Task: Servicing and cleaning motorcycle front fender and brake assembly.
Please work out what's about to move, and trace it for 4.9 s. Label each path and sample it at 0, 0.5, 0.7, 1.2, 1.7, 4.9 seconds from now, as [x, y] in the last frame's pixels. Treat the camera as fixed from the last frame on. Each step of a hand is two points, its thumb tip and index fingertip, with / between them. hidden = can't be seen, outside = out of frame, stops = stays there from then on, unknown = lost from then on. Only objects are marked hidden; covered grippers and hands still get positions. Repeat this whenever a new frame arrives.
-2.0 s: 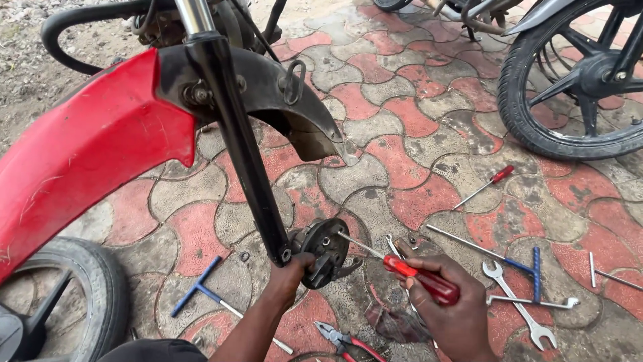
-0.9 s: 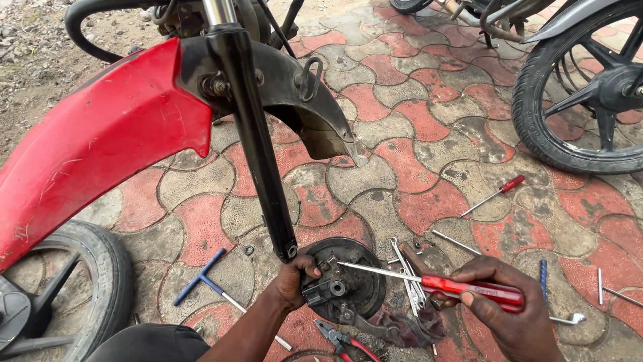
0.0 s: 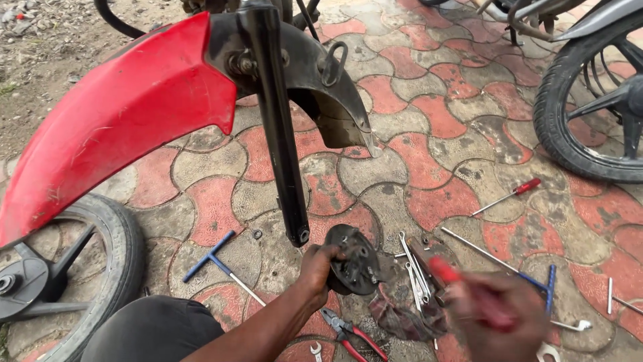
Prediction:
round black drum brake plate: [352, 260] [356, 264] [353, 259] [356, 261] [357, 263] [335, 237]
large red-handled screwdriver: [449, 274] [390, 280] [394, 286] [398, 292] [406, 291] [376, 294]
right hand: [456, 293]/[467, 281] [399, 298]/[407, 290] [402, 299]/[407, 286] [415, 306]/[419, 295] [424, 307]/[422, 309] [377, 308]/[385, 301]

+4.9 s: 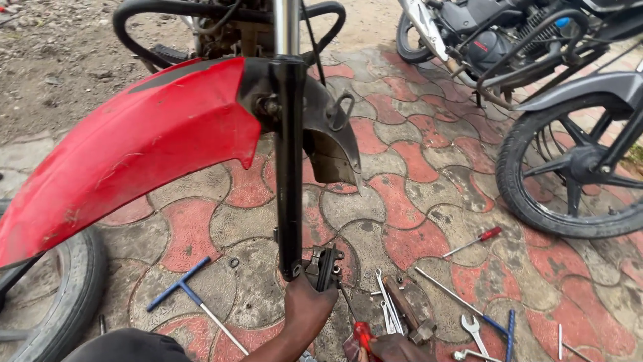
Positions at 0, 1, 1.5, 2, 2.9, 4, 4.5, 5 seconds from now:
round black drum brake plate: [325, 269] [331, 271] [328, 278] [329, 277] [334, 291] [339, 303] [342, 291] [342, 294]
large red-handled screwdriver: [362, 331] [367, 345] [355, 344] [363, 342] [411, 316] [415, 335] [405, 321] [400, 319]
left hand: [333, 287]/[320, 273] [341, 286]/[321, 270] [329, 282]/[326, 281] [330, 289]/[321, 283] [308, 283]/[322, 274] [314, 283]/[333, 282] [316, 281]/[338, 278] [319, 284]/[329, 279]
right hand: [362, 346]/[371, 339] [373, 360]/[383, 358] outside/[362, 360] [364, 349]/[372, 345] [443, 323]/[443, 326] outside/[436, 346] [421, 341]/[426, 333] [418, 339]/[421, 329]

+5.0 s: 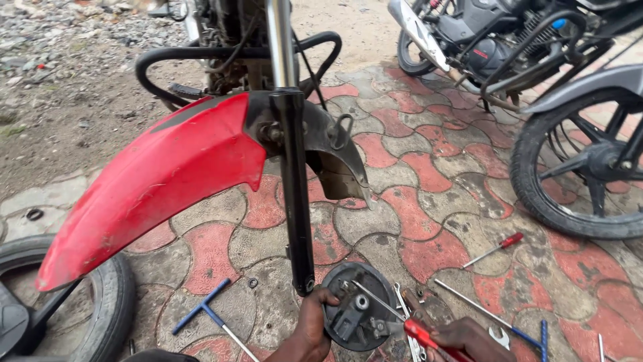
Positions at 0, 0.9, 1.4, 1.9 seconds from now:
round black drum brake plate: [357, 306] [343, 293] [347, 302] [346, 301]
large red-handled screwdriver: [416, 329] [379, 332] [372, 338] [372, 336]
left hand: [333, 297]/[344, 292] [355, 307]/[334, 291] [354, 313]/[332, 299] [353, 313]/[331, 299]
right hand: [436, 349]/[438, 338] [380, 352]/[386, 343] [366, 357]/[376, 347] [370, 355]/[380, 342]

